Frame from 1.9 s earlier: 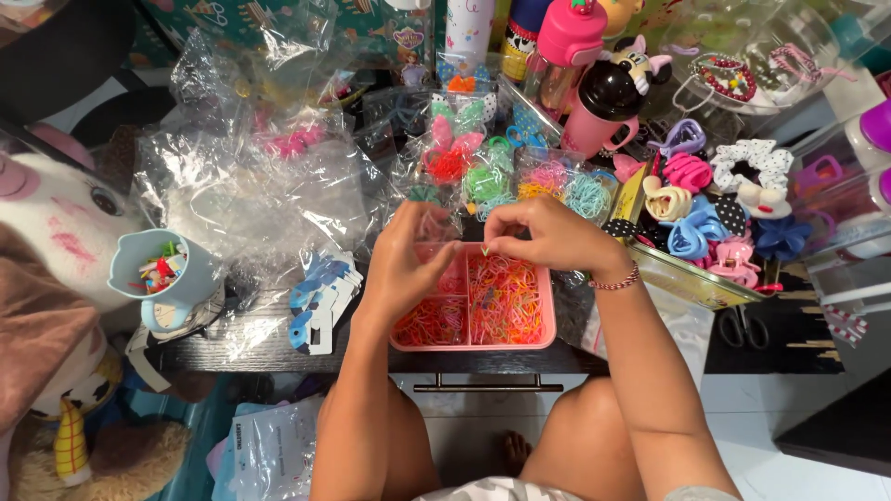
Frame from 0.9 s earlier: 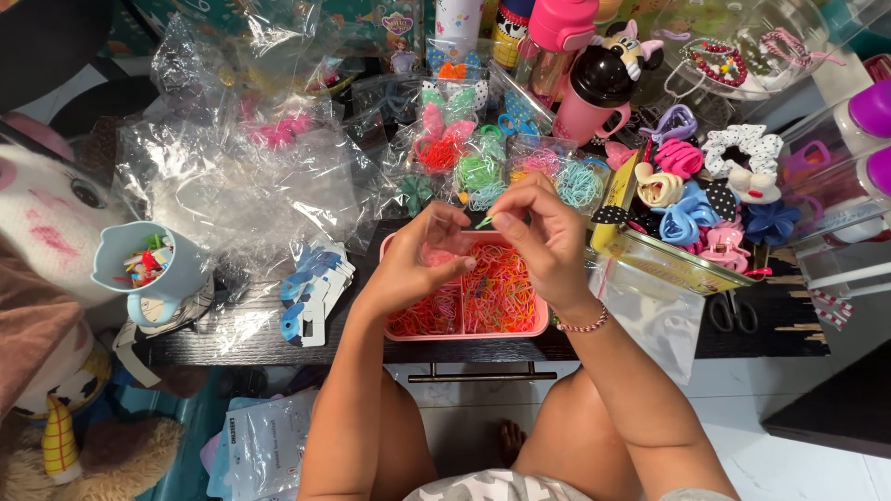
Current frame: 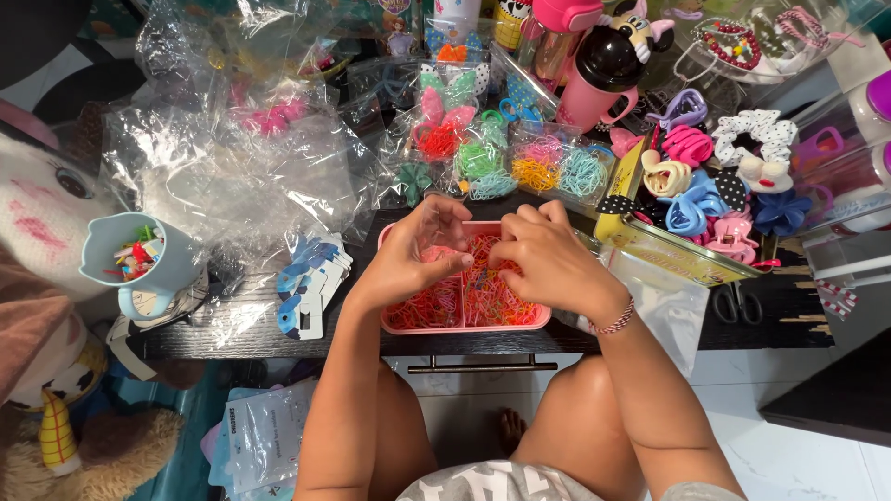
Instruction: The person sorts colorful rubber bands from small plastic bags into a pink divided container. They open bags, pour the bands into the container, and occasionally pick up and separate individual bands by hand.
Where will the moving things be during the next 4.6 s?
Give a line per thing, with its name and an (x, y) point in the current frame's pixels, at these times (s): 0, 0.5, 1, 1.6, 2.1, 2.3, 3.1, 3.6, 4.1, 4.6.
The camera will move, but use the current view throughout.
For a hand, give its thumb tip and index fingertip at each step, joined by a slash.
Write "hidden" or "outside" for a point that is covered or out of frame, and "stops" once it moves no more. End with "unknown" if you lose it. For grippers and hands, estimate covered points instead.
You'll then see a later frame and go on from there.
small clear zip bag: (443, 237) (441, 237) (453, 233) (452, 239) (455, 240) (439, 235) (438, 233) (439, 234) (448, 228) (465, 240)
green rubber band: hidden (491, 264) (488, 217) hidden hidden hidden hidden hidden hidden hidden
green rubber band: hidden hidden hidden hidden hidden hidden hidden hidden (515, 222) (480, 228)
left hand: (472, 262)/(468, 217) (470, 256)/(468, 216) (479, 270)/(479, 228) (477, 259)/(473, 218) (475, 271)/(474, 231) (465, 261)/(461, 222) (466, 258)/(461, 218) (465, 258)/(461, 217) (466, 270)/(462, 233) (472, 284)/(466, 250)
right hand: (503, 274)/(502, 267) (500, 257)/(502, 261) (504, 216)/(509, 215) (489, 238)/(473, 226) (495, 235)/(486, 225) (521, 270)/(522, 262) (511, 289)/(522, 273) (494, 262)/(489, 267) (508, 218)/(505, 214) (488, 218)/(470, 214)

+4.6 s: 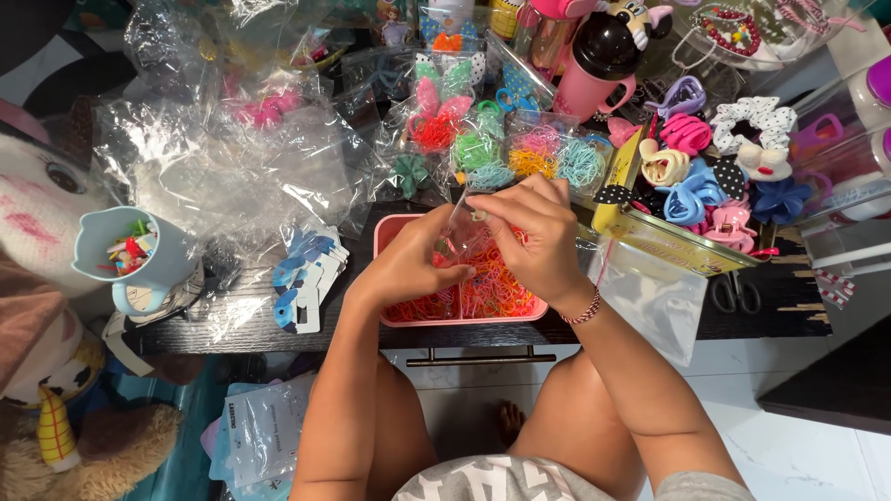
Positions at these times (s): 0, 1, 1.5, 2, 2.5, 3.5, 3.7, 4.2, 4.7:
small clear zip bag: (462, 230) (456, 232) (421, 214) (424, 213) (442, 223) (465, 229) (463, 227) (399, 209) (372, 193)
left hand: (470, 274)/(464, 240) (464, 271)/(467, 231) (447, 238)/(438, 193) (452, 242)/(445, 197) (458, 248)/(448, 216) (464, 264)/(467, 219) (463, 267)/(465, 220) (433, 226)/(417, 180) (407, 205)/(383, 166)
right hand: (485, 206)/(467, 202) (476, 221)/(469, 224) (478, 272)/(483, 274) (483, 278)/(486, 272) (496, 243)/(495, 231) (486, 228)/(486, 225) (501, 220)/(498, 215) (451, 239)/(454, 242) (416, 245)/(423, 227)

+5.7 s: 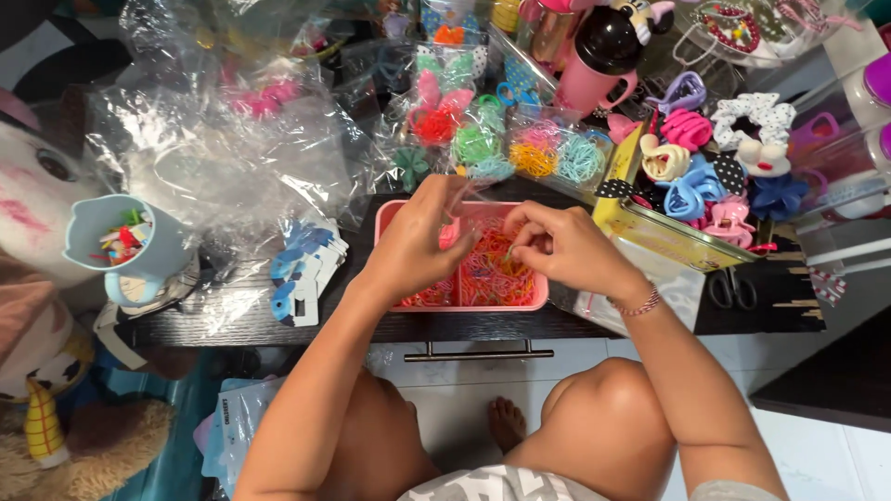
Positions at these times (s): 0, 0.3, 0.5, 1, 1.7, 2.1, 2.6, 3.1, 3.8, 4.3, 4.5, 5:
small clear zip bag: (459, 206) (472, 229) (491, 239) (468, 245) (456, 236) (477, 237) (474, 226) (438, 176) (457, 160) (489, 141) (486, 139) (444, 125)
green rubber band: (508, 256) (540, 226) (535, 230) hidden hidden hidden hidden hidden hidden hidden hidden hidden
left hand: (471, 237)/(469, 192) (474, 258)/(470, 206) (487, 268)/(483, 214) (475, 278)/(471, 222) (465, 264)/(457, 207) (482, 266)/(479, 207) (482, 253)/(480, 196) (467, 213)/(449, 158) (483, 202)/(480, 143) (500, 179)/(501, 122) (493, 177)/(494, 119) (460, 165)/(458, 108)
right hand: (515, 257)/(500, 233) (546, 222)/(551, 217) (539, 227)/(544, 224) (542, 226)/(522, 231) (517, 241)/(515, 240) (500, 236)/(501, 228) (490, 207)/(484, 208) (500, 255)/(495, 256) (513, 205)/(496, 213) (507, 126)/(508, 118) (509, 126)/(489, 101) (488, 222)/(496, 222)

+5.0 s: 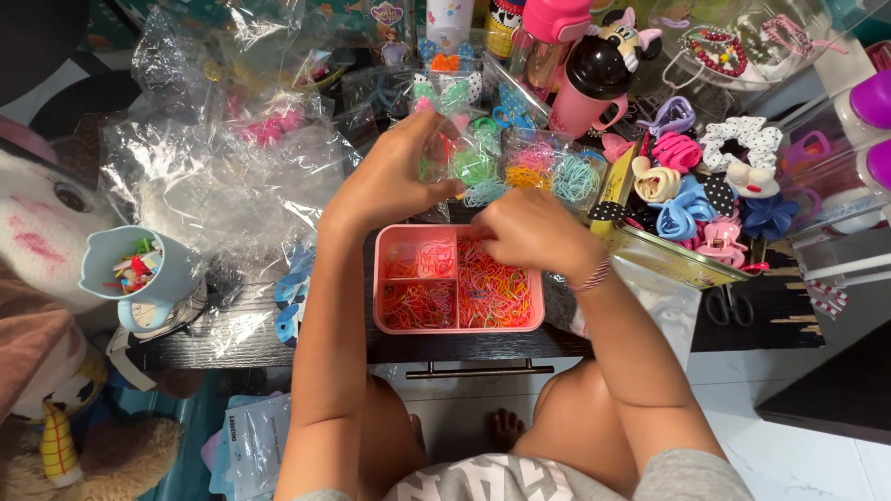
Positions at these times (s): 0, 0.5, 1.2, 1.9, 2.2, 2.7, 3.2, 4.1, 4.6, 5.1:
small clear zip bag: (440, 156) (453, 147) (449, 145) (452, 147) (455, 149) (476, 162) (472, 163) (440, 150) stops
pink divided container: (458, 280) (459, 265) (460, 239) stops
green rubber band: hidden hidden hidden hidden (499, 191) (503, 155) hidden hidden hidden hidden
left hand: (456, 194)/(453, 139) (469, 184)/(464, 136) (467, 183)/(464, 134) (466, 185)/(465, 138) (468, 188)/(469, 140) (486, 198)/(485, 154) (483, 201)/(485, 158) (458, 184)/(456, 142) stops
right hand: (484, 246)/(492, 246) (472, 230)/(484, 230) (467, 224)/(463, 215) (477, 209)/(478, 207) (491, 192)/(485, 186) (493, 158)/(493, 152) (503, 148)/(502, 147) (474, 223)/(471, 216) (468, 222)/(467, 217) (465, 225)/(463, 219)

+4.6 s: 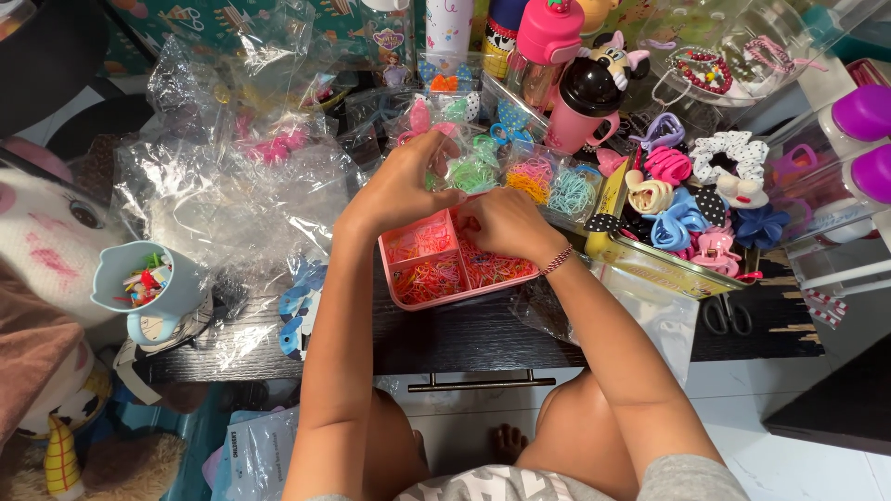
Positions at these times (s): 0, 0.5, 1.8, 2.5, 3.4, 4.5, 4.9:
small clear zip bag: (443, 167) (442, 168) (448, 171) (464, 184) (406, 167) (412, 170) (416, 169)
left hand: (458, 199)/(458, 159) (459, 200)/(458, 160) (463, 205)/(460, 165) (470, 221)/(476, 180) (422, 201)/(423, 161) (428, 206)/(430, 164) (435, 204)/(436, 162)
right hand: (468, 235)/(466, 230) (465, 237)/(463, 232) (515, 208)/(489, 218) (495, 176)/(480, 178) (396, 278)/(396, 244) (479, 221)/(473, 216) (410, 276)/(422, 255)

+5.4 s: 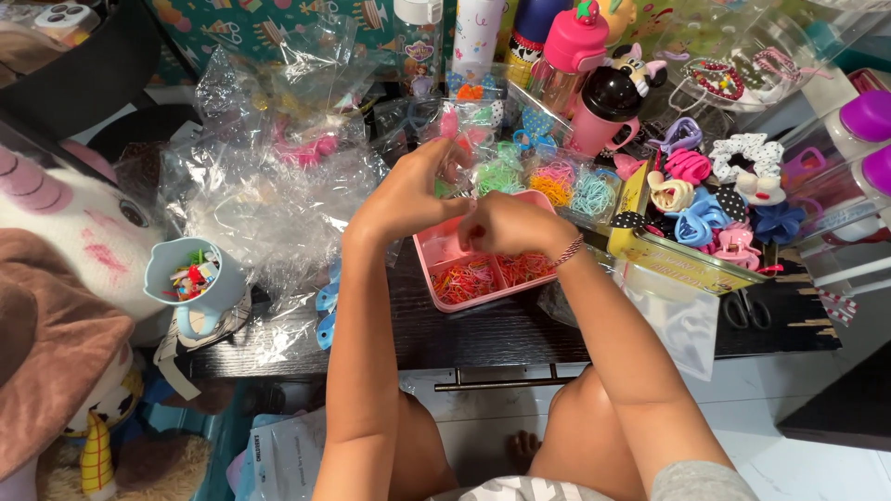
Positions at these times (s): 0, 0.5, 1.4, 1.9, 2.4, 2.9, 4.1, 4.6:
small clear zip bag: (452, 173) (467, 176) (481, 178) (481, 179) (466, 203) (478, 210) (455, 198) (451, 194)
left hand: (470, 207)/(468, 169) (481, 210)/(479, 172) (496, 214)/(490, 175) (498, 215)/(484, 177) (490, 232)/(483, 197) (501, 238)/(487, 206) (476, 226)/(460, 181) (466, 224)/(453, 189)
right hand: (471, 247)/(465, 248) (507, 223)/(493, 231) (505, 154)/(514, 155) (509, 146)/(504, 142) (512, 217)/(503, 218) (495, 223)/(489, 224) (503, 240)/(491, 239) (480, 280)/(470, 266)

